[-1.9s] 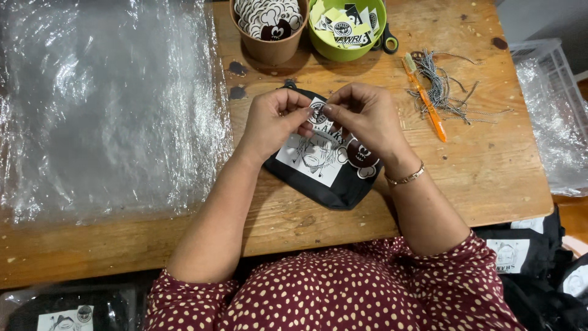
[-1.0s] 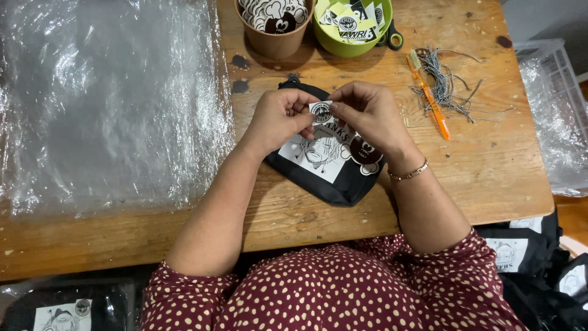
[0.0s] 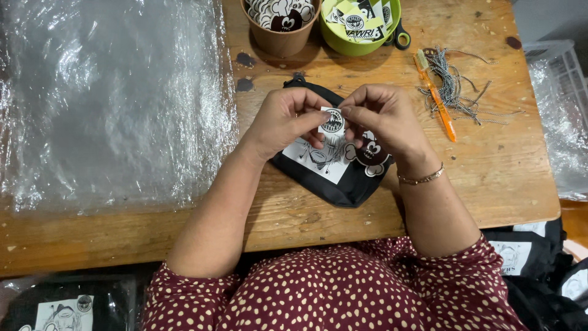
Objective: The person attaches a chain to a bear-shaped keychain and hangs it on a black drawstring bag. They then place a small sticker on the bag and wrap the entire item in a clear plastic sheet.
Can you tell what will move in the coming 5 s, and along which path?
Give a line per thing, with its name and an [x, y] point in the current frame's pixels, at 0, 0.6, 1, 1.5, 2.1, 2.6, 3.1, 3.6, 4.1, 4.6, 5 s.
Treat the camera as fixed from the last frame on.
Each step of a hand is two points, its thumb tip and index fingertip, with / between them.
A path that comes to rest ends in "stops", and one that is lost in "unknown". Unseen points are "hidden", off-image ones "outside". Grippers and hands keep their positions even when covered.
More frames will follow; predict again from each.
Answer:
black pouch with white label and skull tag: [329, 153] [329, 153] [329, 153] [329, 153] [322, 140] [324, 140] [323, 140] [324, 144] [325, 145] [323, 154] [321, 157]
small round logo sticker: [332, 120] [335, 135] [334, 135] [321, 125] [293, 148] [289, 153] [290, 154] [290, 158] [289, 157] [296, 139] [296, 139]
left hand: [328, 120]/[332, 109] [334, 131]/[335, 122] [334, 133]/[335, 123] [298, 108]/[299, 108] [288, 132]/[272, 109] [278, 144]/[273, 109] [278, 155]/[273, 112] [283, 155]/[275, 112] [292, 151]/[269, 112] [297, 120]/[280, 103] [312, 142]/[292, 99]
right hand: [343, 112]/[342, 110] [350, 127]/[350, 124] [349, 128]/[349, 125] [338, 124]/[336, 120] [312, 146]/[304, 137] [299, 158]/[300, 145] [300, 160]/[300, 148] [301, 162]/[302, 153] [349, 116]/[351, 108] [354, 144]/[363, 134] [337, 112]/[335, 85]

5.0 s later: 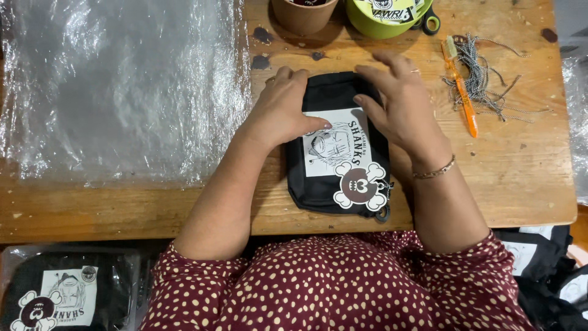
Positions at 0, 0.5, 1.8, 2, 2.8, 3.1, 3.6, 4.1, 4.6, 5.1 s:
clear plastic bag: [123, 87] [123, 87] [123, 87] [123, 87] [123, 87] [122, 102] [126, 102] [118, 112] [123, 116] [125, 130]
left hand: [329, 127]/[311, 80] [327, 79]/[318, 71] [335, 75]/[330, 64] [324, 68]/[325, 71] [253, 58]/[245, 63] [226, 84]/[189, 71] [193, 94]/[181, 98] [194, 63]/[196, 102] [231, 45]/[209, 74] [293, 102]/[264, 78]
right hand: [357, 97]/[358, 67] [359, 79]/[355, 66] [370, 77]/[369, 70] [379, 72]/[375, 67] [399, 61]/[394, 58] [394, 68]/[388, 66] [359, 123]/[358, 116] [305, 164]/[302, 152] [248, 144]/[251, 94] [293, 105]/[294, 108]

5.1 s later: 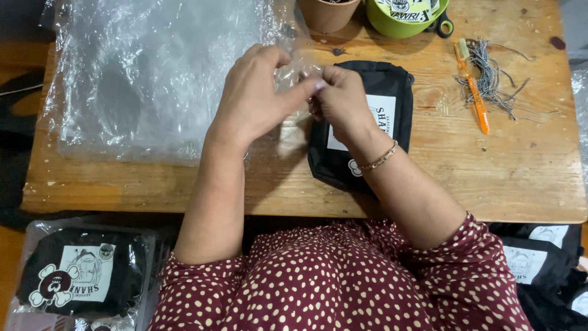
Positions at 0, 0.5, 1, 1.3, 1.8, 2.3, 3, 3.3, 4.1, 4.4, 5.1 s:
black pouch with white label and skull tag: [362, 124] [362, 124] [362, 124] [362, 124] [362, 124] [362, 124] [362, 124] [362, 124] [362, 124] [361, 126] [398, 123]
clear plastic bag: [188, 75] [188, 74] [181, 73] [178, 70] [167, 71] [185, 73] [181, 83] [179, 78] [208, 81] [218, 78] [227, 78]
left hand: [319, 82]/[292, 62] [325, 110]/[304, 78] [299, 92]/[277, 61] [266, 92]/[274, 79] outside [313, 53]/[308, 34] [292, 98]/[250, 66] [273, 89]/[262, 86] [334, 66]/[332, 72] [332, 76]/[330, 85] [349, 79]/[347, 88]
right hand: [315, 92]/[316, 93] [317, 54]/[287, 71] [299, 65]/[276, 69] [309, 73]/[287, 45] [273, 148]/[272, 144] [284, 149]/[275, 144] [297, 125]/[291, 105] [292, 140]/[290, 127] [368, 108]/[367, 107] [395, 110]/[418, 80] [419, 87]/[436, 68]

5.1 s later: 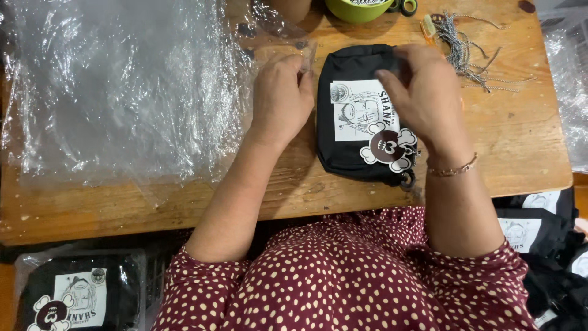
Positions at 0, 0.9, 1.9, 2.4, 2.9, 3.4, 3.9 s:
black pouch with white label and skull tag: [367, 112] [365, 110] [369, 110] [387, 117] [384, 112] [376, 109] [369, 106]
clear plastic bag: [179, 90] [174, 92] [191, 92] [205, 92] [208, 91] [207, 93] [202, 91]
left hand: [309, 73]/[307, 83] [259, 96]/[264, 86] [283, 92]/[289, 76] [305, 105]/[304, 80] [320, 102]/[307, 87] [319, 98]/[306, 80] [308, 88]/[310, 88]
right hand: [380, 73]/[396, 51] [324, 78]/[315, 72] [384, 108]/[406, 91] [415, 108]/[423, 85] [404, 102]/[422, 81] [398, 98]/[411, 76] [398, 92]/[394, 62]

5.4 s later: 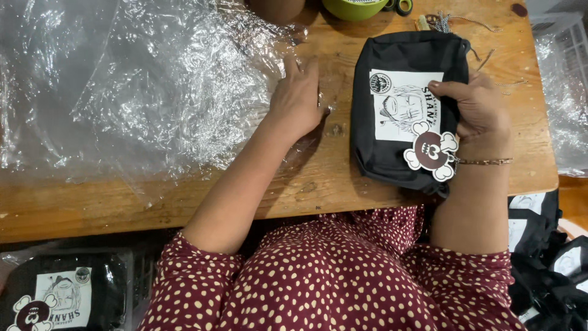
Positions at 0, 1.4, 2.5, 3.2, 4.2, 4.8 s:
black pouch with white label and skull tag: [407, 109] [364, 105] [355, 97] [345, 109] [333, 118] [329, 119]
clear plastic bag: [200, 90] [217, 94] [218, 96] [229, 95] stops
left hand: [314, 112]/[314, 60] [311, 100]/[310, 77] [323, 116]/[324, 110] [324, 52]/[319, 33] [351, 36]/[350, 43] [353, 37]/[346, 35]
right hand: [429, 85]/[433, 70] [390, 86]/[394, 69] [380, 76]/[385, 65] [388, 90]/[386, 74] [360, 97]/[376, 72] [361, 99]/[381, 66]

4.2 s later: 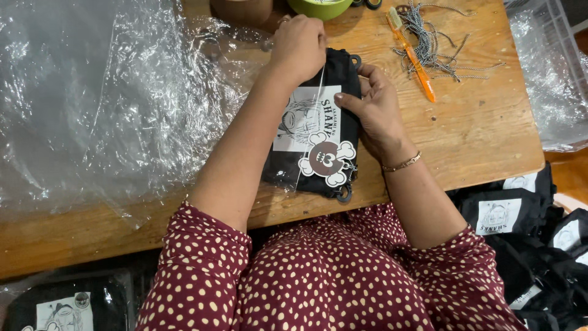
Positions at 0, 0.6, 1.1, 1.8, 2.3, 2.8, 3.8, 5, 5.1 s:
black pouch with white label and skull tag: [311, 121] [306, 123] [306, 125] [313, 116] [313, 111] [308, 109] [279, 101] [292, 104] [293, 106]
clear plastic bag: [211, 109] [209, 108] [214, 107] [221, 107] [218, 109] [214, 109] [215, 104] [239, 107] [240, 107]
left hand: [321, 37]/[321, 44] [322, 38]/[316, 36] [326, 42]/[328, 43] [335, 102]/[307, 79] [314, 106]/[294, 104] [304, 122]/[266, 86] [325, 134]/[294, 89] [374, 90]/[345, 70] [363, 84]/[336, 61]
right hand: [335, 99]/[347, 71] [335, 100]/[351, 66] [335, 103]/[343, 70] [353, 77]/[369, 62] [364, 93]/[369, 81] [352, 158]/[342, 123] [323, 138]/[326, 107] [358, 130]/[349, 120] [356, 131]/[343, 118]

